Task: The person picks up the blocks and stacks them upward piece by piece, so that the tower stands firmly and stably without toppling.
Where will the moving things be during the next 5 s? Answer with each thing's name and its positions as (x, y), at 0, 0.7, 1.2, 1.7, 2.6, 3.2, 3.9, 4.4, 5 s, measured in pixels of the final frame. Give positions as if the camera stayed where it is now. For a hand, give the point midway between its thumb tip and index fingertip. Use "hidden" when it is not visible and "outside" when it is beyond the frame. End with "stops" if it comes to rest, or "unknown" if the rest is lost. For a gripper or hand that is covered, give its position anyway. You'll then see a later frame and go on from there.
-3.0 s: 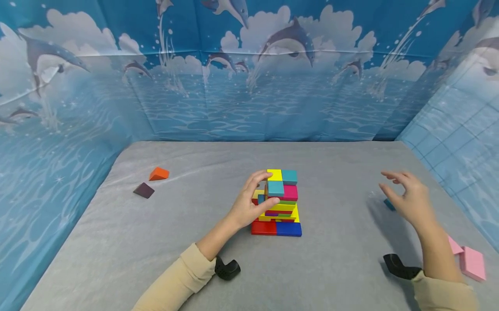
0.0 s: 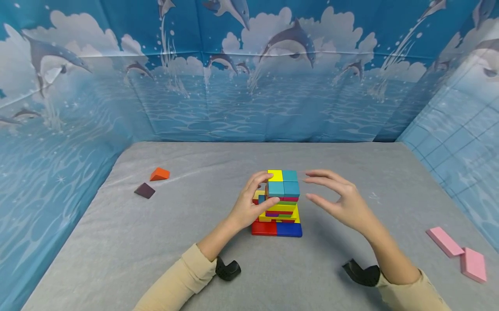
pink rectangular block: (444, 242) (444, 242) (444, 242) (421, 231) (290, 171) (283, 173) stops
pink rectangular block: (473, 264) (473, 264) (473, 264) (473, 264) (473, 264) (473, 264) (473, 264) (473, 264) (456, 256)
right hand: (317, 191) (445, 238) (453, 248) (428, 231) (303, 176) (296, 177) (386, 193) unknown

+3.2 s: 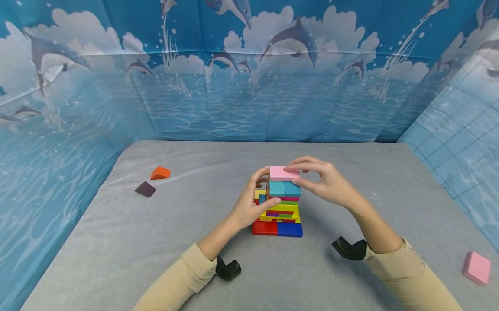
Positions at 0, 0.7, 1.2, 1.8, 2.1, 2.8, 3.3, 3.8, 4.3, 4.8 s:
pink rectangular block: (476, 268) (476, 268) (476, 268) (459, 257) (435, 250) (319, 187) (289, 185) stops
left hand: (280, 182) (285, 183) (285, 183) (285, 183) (285, 183) (284, 182) (284, 183) (284, 182) (284, 181) (260, 167)
right hand: (298, 176) (388, 193) unknown

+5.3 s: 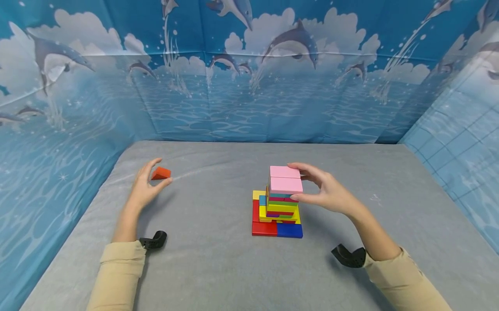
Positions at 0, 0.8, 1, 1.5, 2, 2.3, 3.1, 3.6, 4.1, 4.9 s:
dark purple triangular block: (147, 190) (147, 191) (148, 191) (204, 167) (269, 163) (283, 165) (285, 168) stops
left hand: (175, 169) (156, 189) (158, 188) (214, 167) (279, 163) (297, 166) (300, 168) (240, 154) (179, 167) (176, 171)

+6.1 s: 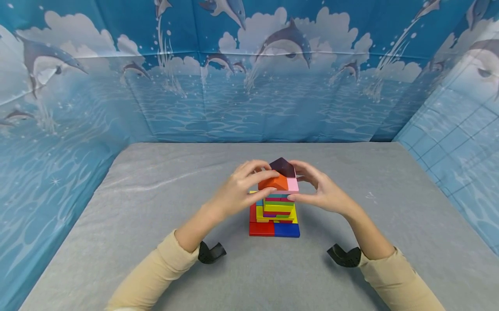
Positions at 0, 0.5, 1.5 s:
left hand: (284, 185) (292, 183) (291, 178)

